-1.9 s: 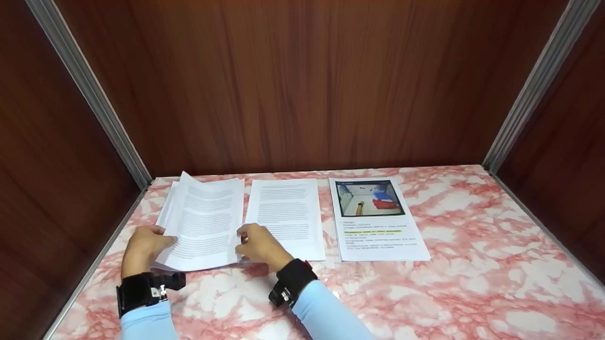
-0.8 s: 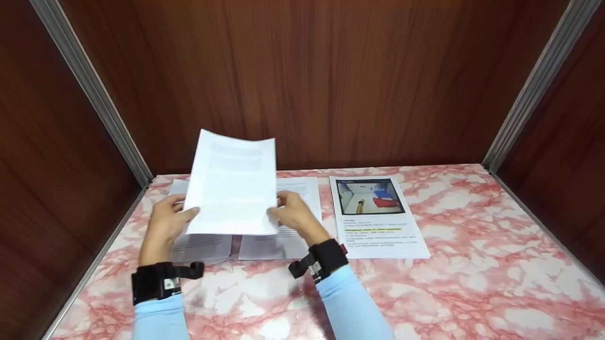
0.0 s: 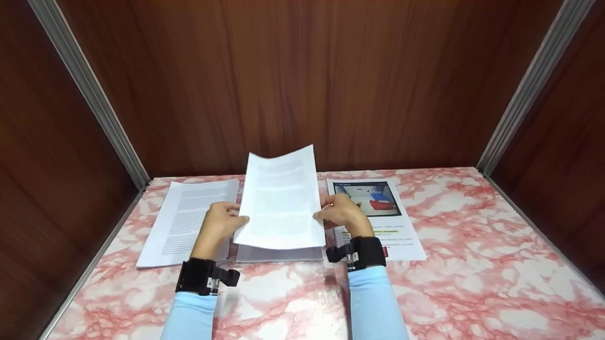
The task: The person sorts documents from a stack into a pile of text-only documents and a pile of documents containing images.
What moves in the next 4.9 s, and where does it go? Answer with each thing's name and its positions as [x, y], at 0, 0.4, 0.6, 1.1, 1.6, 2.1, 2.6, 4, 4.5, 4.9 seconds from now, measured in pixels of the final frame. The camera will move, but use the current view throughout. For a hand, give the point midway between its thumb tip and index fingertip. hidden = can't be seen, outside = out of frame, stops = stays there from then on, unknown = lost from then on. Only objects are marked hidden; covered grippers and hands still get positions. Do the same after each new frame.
text-only printed sheet: [280, 201] [280, 218] stops
left hand: [249, 210] [250, 223] [250, 224] [248, 227] [247, 229] [249, 220] [253, 221] [160, 224] [158, 232] [158, 231]
right hand: [321, 212] [320, 221] [320, 223] [322, 224] [323, 224] [321, 217] [324, 217] [250, 223] [233, 239] [229, 242]

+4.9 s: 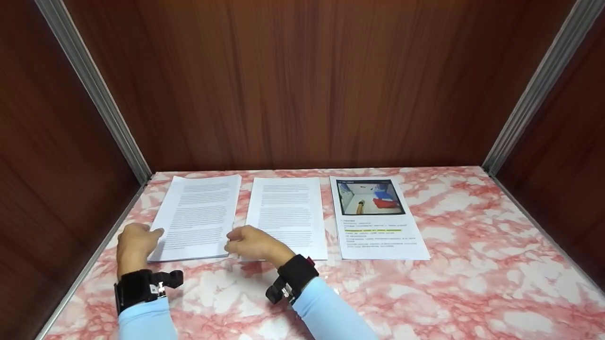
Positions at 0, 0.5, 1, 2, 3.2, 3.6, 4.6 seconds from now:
text-only printed sheet: [199, 215] [195, 219] [199, 217] [209, 203] [208, 224] [208, 209] [278, 183]
left hand: [160, 226] [156, 230] [160, 230] [179, 218] [174, 231] [172, 212] [244, 190]
right hand: [231, 239] [231, 240] [240, 230] [254, 216] [251, 225] [255, 213] [323, 188]

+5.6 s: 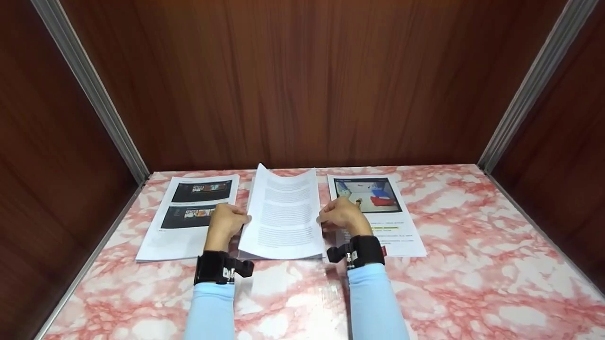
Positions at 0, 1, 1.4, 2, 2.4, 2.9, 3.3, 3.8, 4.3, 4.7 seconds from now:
left hand: [253, 213] [248, 219] [248, 215] [253, 218] [253, 217] [254, 217] [253, 216] [238, 196] [168, 207] [161, 221]
right hand: [323, 216] [326, 217] [325, 209] [325, 210] [326, 210] [326, 210] [325, 210] [316, 194] [253, 214] [233, 229]

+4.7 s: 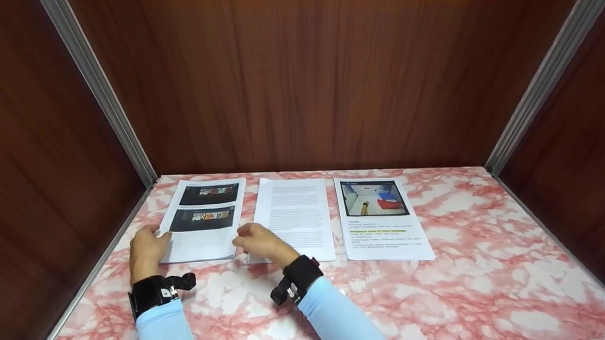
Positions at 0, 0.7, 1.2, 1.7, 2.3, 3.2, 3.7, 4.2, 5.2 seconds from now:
sheet with two dark screenshots of colorful thumbnails: [203, 218] [203, 218] [203, 218] [206, 218] [206, 218] [208, 214] [207, 213] [208, 212] [300, 181]
left hand: [169, 225] [167, 235] [167, 236] [169, 228] [169, 227] [174, 224] [176, 224] [178, 221] [266, 186]
right hand: [241, 232] [234, 238] [231, 243] [235, 235] [239, 235] [240, 230] [237, 232] [242, 233] [343, 202]

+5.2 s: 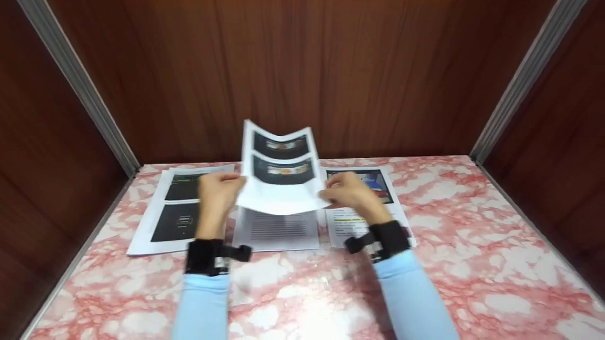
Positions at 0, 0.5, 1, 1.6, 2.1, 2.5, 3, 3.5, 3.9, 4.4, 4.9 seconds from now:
sheet with two dark screenshots of colorful thumbnails: [282, 170] [355, 169] [367, 182] [367, 197] [366, 202] stops
left hand: [249, 175] [319, 184] [333, 198] [337, 209] [333, 213] [332, 215] [331, 219] [330, 214] [332, 214] [332, 215] [334, 205]
right hand: [326, 191] [402, 197] [415, 208] [413, 217] [411, 219] [413, 220] [414, 220] [418, 213] [415, 212] [414, 212] [417, 204]

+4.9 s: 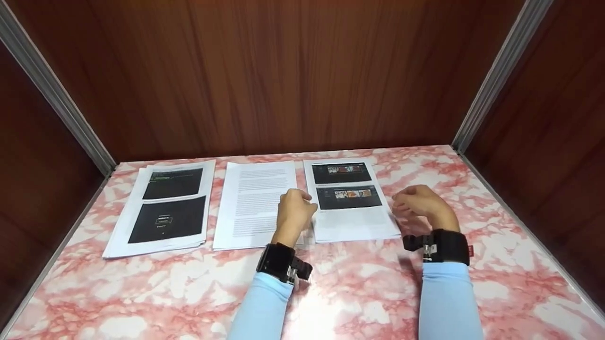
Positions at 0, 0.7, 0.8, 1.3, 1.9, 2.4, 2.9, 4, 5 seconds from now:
sheet with two large black screenshots: [168, 204] [168, 204] [168, 204] [168, 204] [168, 204] [169, 201] [169, 201] [168, 207] [188, 187]
left hand: [317, 199] [218, 179] [190, 183] [134, 212] [131, 215] [139, 210] [143, 216] [141, 222] [156, 196]
right hand: [399, 196] [283, 173] [263, 179] [215, 214] [208, 220] [214, 212] [211, 216] [220, 223] [237, 195]

